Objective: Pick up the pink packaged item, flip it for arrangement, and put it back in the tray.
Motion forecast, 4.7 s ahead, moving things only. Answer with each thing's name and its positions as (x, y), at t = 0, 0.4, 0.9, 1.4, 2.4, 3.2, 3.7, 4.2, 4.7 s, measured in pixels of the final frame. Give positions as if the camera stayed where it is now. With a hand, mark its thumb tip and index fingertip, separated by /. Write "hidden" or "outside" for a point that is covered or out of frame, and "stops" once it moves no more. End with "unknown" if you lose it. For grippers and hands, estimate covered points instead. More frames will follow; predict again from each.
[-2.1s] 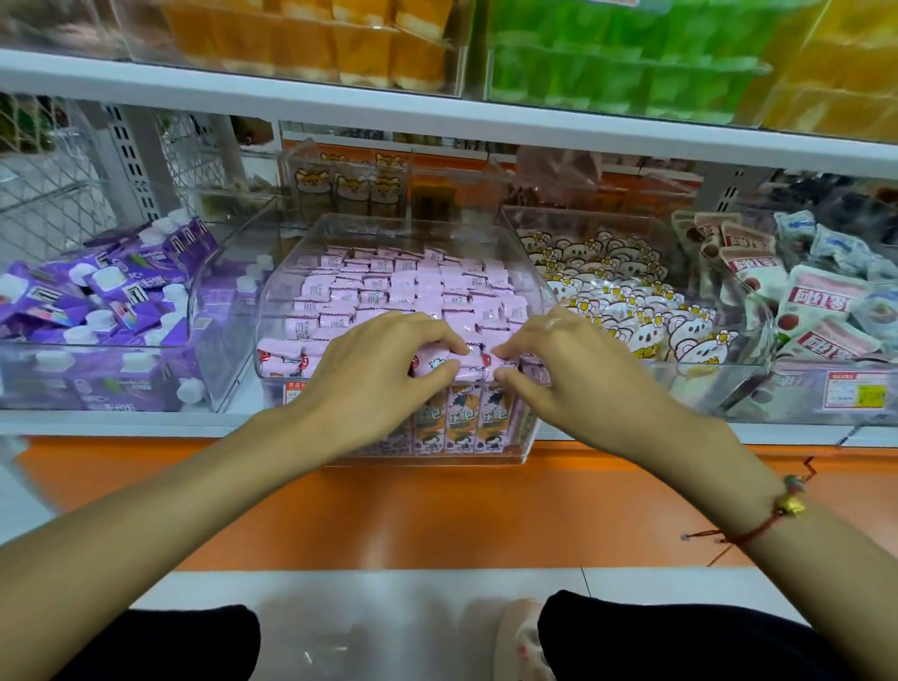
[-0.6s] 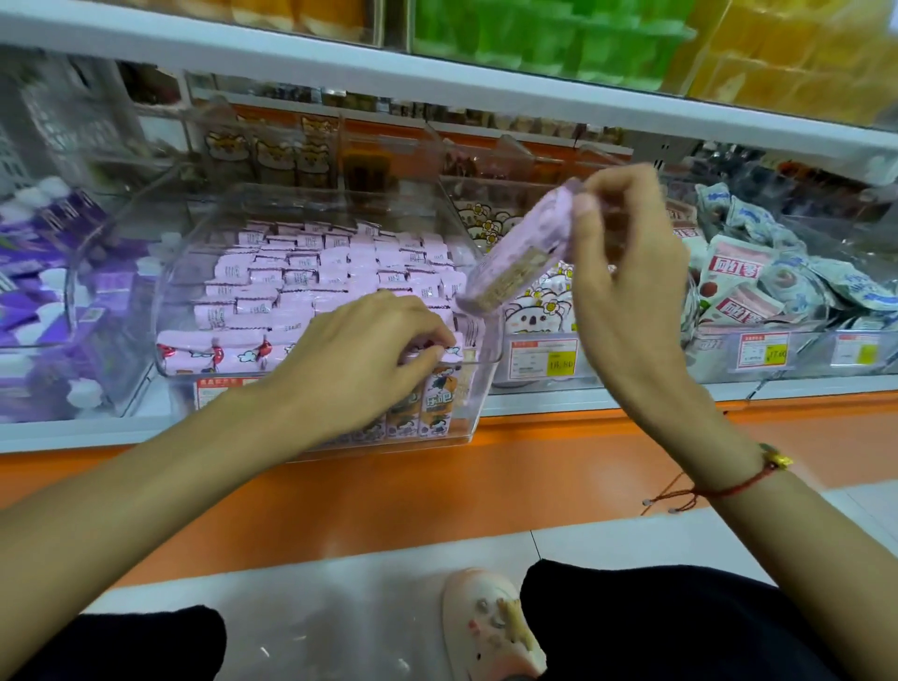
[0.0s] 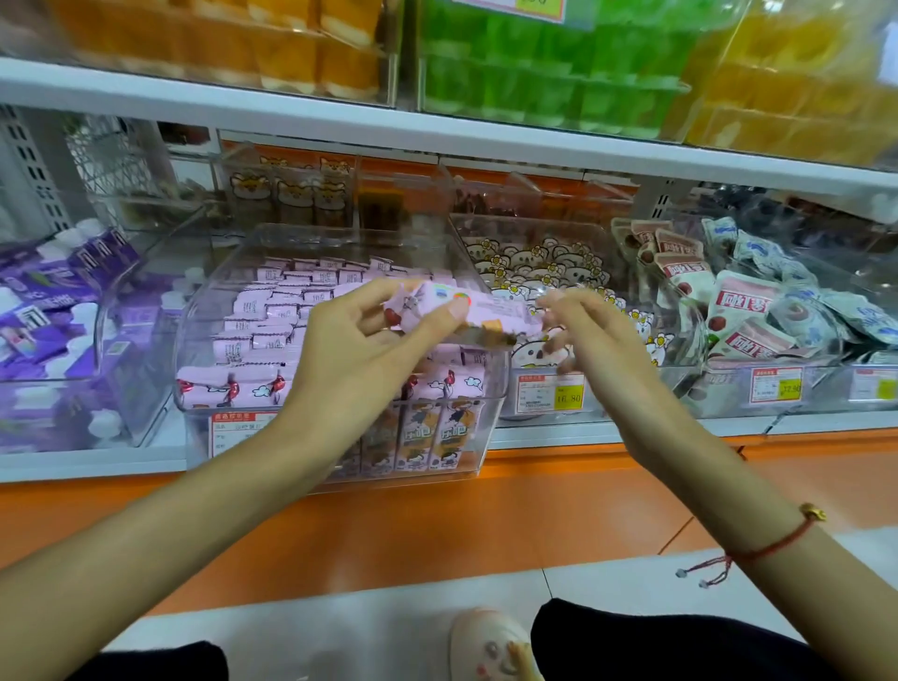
pink snack packet: (470, 312) (521, 284) (503, 331) (484, 376) (472, 384) (463, 359) stops
left hand: (465, 314)/(448, 275) (476, 324)/(447, 286) (455, 377)/(454, 369) (450, 379)/(453, 367) (433, 348)/(421, 348) (437, 373)/(444, 350) (205, 355)/(184, 307) (208, 355)/(194, 306) (205, 357)/(182, 297)
right hand: (546, 296)/(527, 306) (512, 307)/(521, 275) (493, 334)/(510, 282) (495, 372)/(484, 340) (473, 361)/(468, 356) (464, 357)/(468, 352) (364, 385)/(352, 350) (226, 349)/(239, 351) (224, 341)/(229, 348)

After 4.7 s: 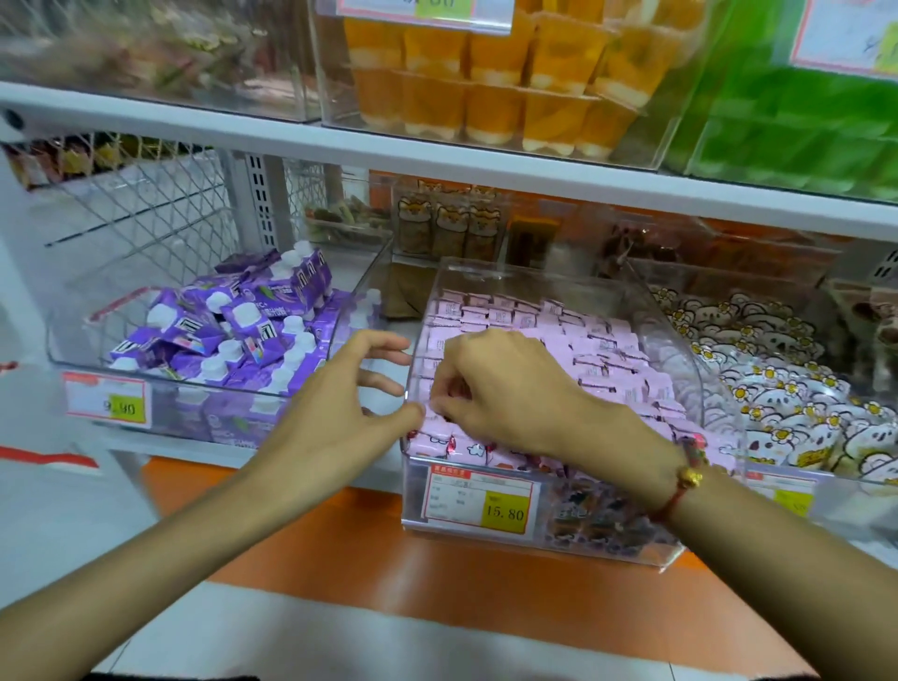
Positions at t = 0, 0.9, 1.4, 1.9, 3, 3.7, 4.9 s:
pink snack packet: (432, 409) (457, 324) (520, 311) (434, 409) hidden hidden hidden
pink snack packet: hidden hidden hidden hidden (469, 406) (519, 330) (496, 370)
left hand: (425, 404)/(416, 345) (424, 310)/(421, 317) (429, 363)/(384, 303) (434, 417)/(422, 360) (485, 374)/(474, 377) (447, 264)/(454, 276) (510, 368)/(524, 300)
right hand: (435, 386)/(434, 392) (527, 289)/(514, 305) (498, 312)/(515, 294) (440, 393)/(427, 376) (500, 421)/(498, 400) (553, 316)/(541, 325) (508, 346)/(506, 314)

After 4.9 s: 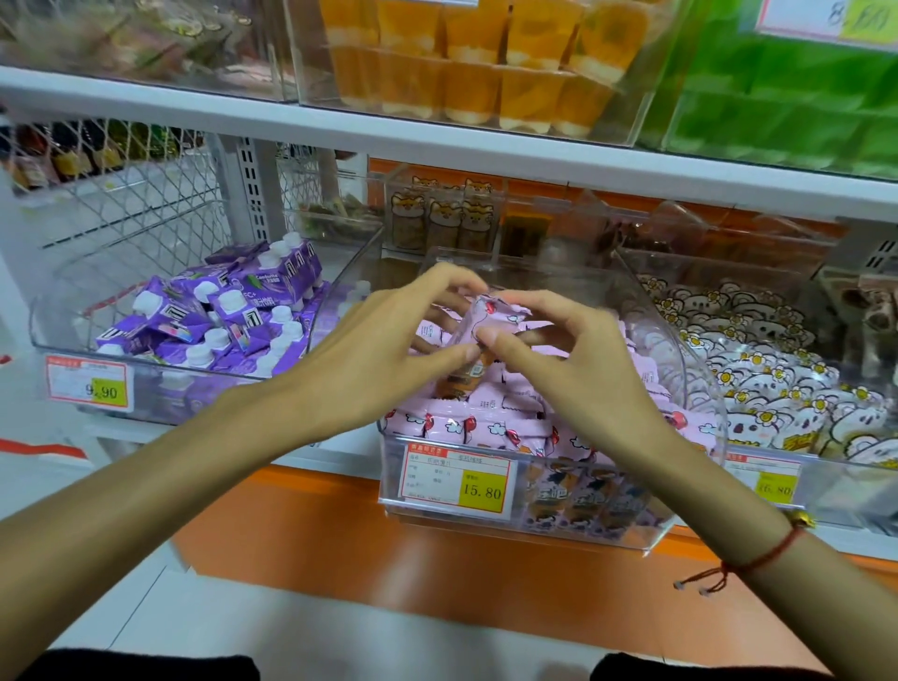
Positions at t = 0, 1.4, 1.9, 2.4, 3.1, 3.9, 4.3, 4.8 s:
pink snack packet: hidden (488, 386) (490, 299) (533, 319) (586, 310) (487, 388) hidden hidden
pink snack packet: hidden hidden hidden hidden hidden hidden (520, 403) (536, 379)
left hand: (485, 344)/(499, 277) (512, 366)/(504, 367) (425, 246)/(431, 251) (497, 299)/(495, 262) (485, 392)/(500, 385) (484, 373)/(482, 354) (519, 410)/(502, 398) (519, 406)/(499, 387)
right hand: (484, 322)/(483, 292) (519, 403)/(518, 407) (520, 347)/(545, 285) (582, 299)/(556, 340) (599, 299)/(642, 277) (503, 389)/(475, 380) (519, 415)/(514, 391) (551, 330)/(550, 342)

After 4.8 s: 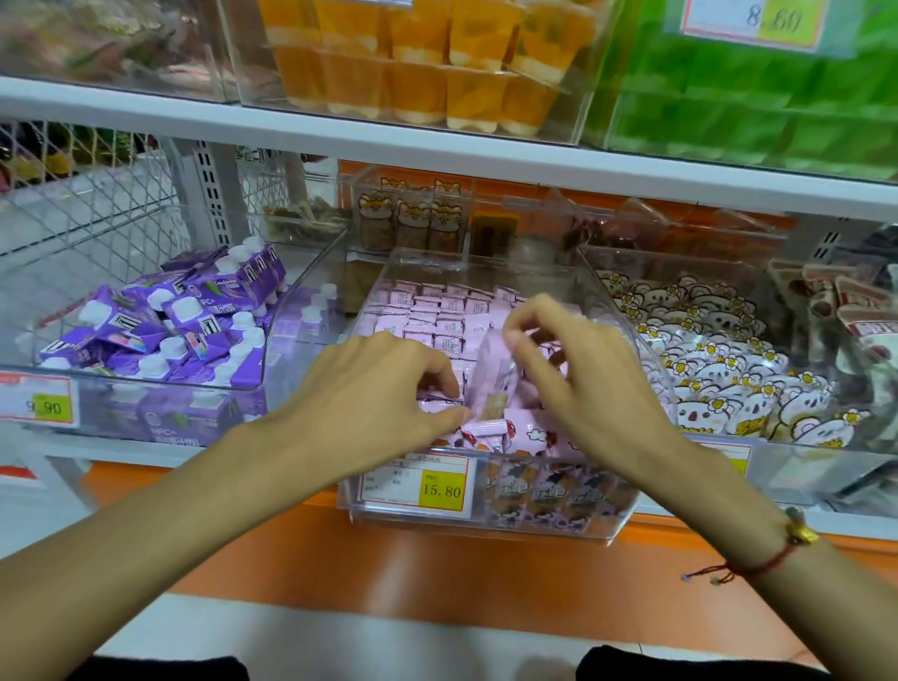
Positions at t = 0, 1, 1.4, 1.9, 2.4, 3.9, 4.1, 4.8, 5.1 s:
pink snack packet: (491, 376) (467, 307) (497, 300) (506, 337) (474, 398) hidden hidden hidden hidden
pink snack packet: hidden hidden hidden hidden hidden (523, 330) (501, 308) (547, 327) (543, 341)
left hand: (477, 403)/(459, 386) (484, 302)/(475, 310) (487, 314)/(476, 300) (459, 400)/(466, 374) (472, 395)/(460, 366) (481, 392)/(524, 332) (476, 325)/(485, 295) (475, 395)/(499, 381) (473, 390)/(491, 384)
right hand: (504, 327)/(504, 339) (496, 326)/(479, 292) (495, 335)/(493, 296) (484, 352)/(514, 283) (480, 384)/(468, 399) (588, 283)/(576, 288) (573, 275)/(558, 289) (547, 324)/(588, 269) (532, 341)/(546, 289)

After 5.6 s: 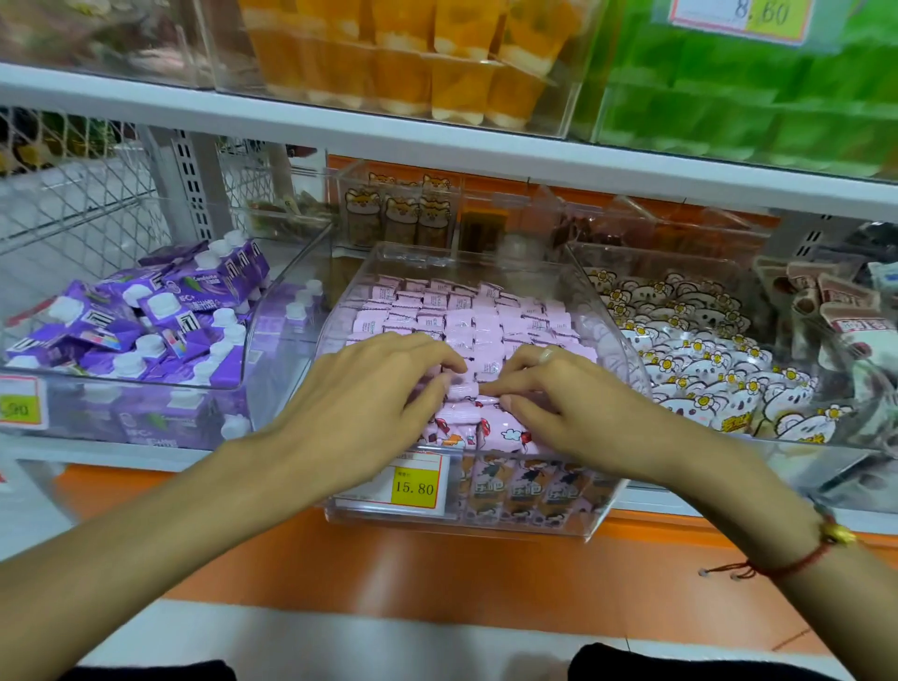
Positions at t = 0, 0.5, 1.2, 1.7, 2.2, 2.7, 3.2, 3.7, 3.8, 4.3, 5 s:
pink snack packet: hidden (534, 398) (591, 316) (527, 312) (566, 275) (556, 343) (526, 407) hidden hidden hidden hidden
pink snack packet: hidden hidden hidden hidden hidden hidden hidden (564, 402) (569, 405) (603, 349) (564, 346)
left hand: (453, 370)/(472, 365) (498, 393)/(514, 387) (515, 408)/(517, 384) (510, 302)/(500, 301) (494, 297)/(487, 304) (505, 403)/(504, 391) (508, 406)/(505, 392) (542, 403)/(550, 398) (541, 401)/(543, 399) (554, 410)/(548, 399) (575, 383)/(597, 311)
right hand: (494, 388)/(467, 380) (510, 403)/(511, 379) (666, 245)/(646, 259) (614, 273)/(587, 300) (545, 305)/(571, 277) (539, 345)/(567, 281) (523, 388)/(499, 381) (546, 396)/(536, 375) (545, 396)/(536, 386) (644, 280)/(633, 280) (614, 316)/(583, 328)

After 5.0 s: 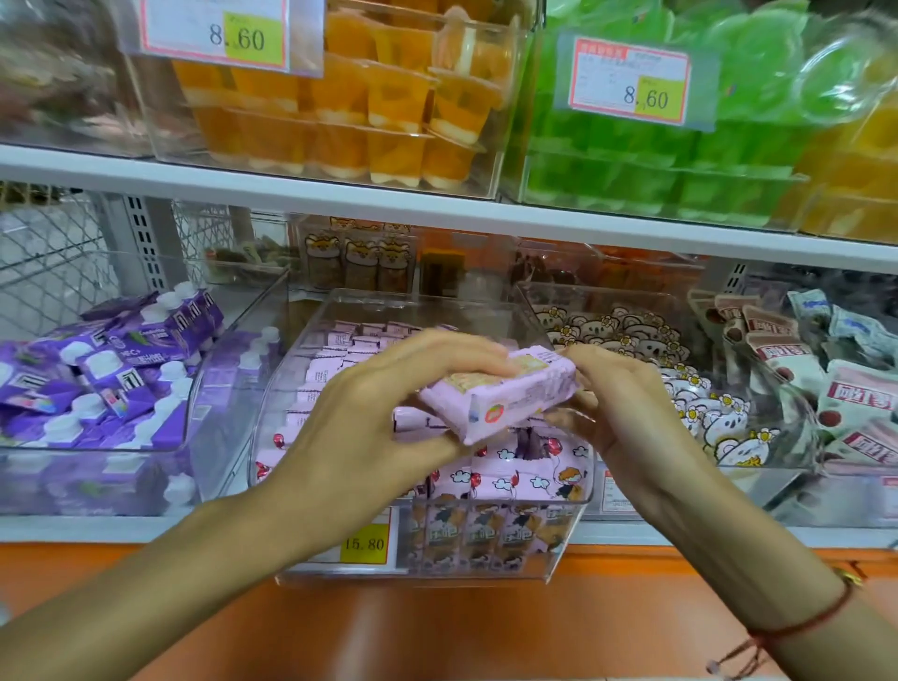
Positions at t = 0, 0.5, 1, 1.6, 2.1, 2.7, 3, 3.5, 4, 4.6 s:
pink snack packet: (502, 392) (461, 371) (541, 381) (508, 450) hidden hidden hidden hidden hidden hidden
pink snack packet: hidden hidden hidden hidden hidden (548, 434) (549, 434) (577, 362) (502, 389) (585, 349)
left hand: (508, 431)/(522, 361) (504, 389)/(478, 374) (486, 452)/(510, 429) (481, 446)/(478, 436) (477, 460)/(516, 438) (536, 488)/(563, 437) (529, 481)/(567, 435) (545, 412)/(503, 342) (474, 358)/(495, 379) (556, 476)/(580, 421)
right hand: (552, 358)/(525, 370) (484, 367)/(473, 325) (542, 345)/(573, 315) (501, 432)/(491, 428) (549, 466)/(540, 449) (524, 438)/(523, 412) (535, 402)/(540, 403) (660, 307)/(639, 318) (516, 421)/(491, 335) (582, 343)/(618, 288)

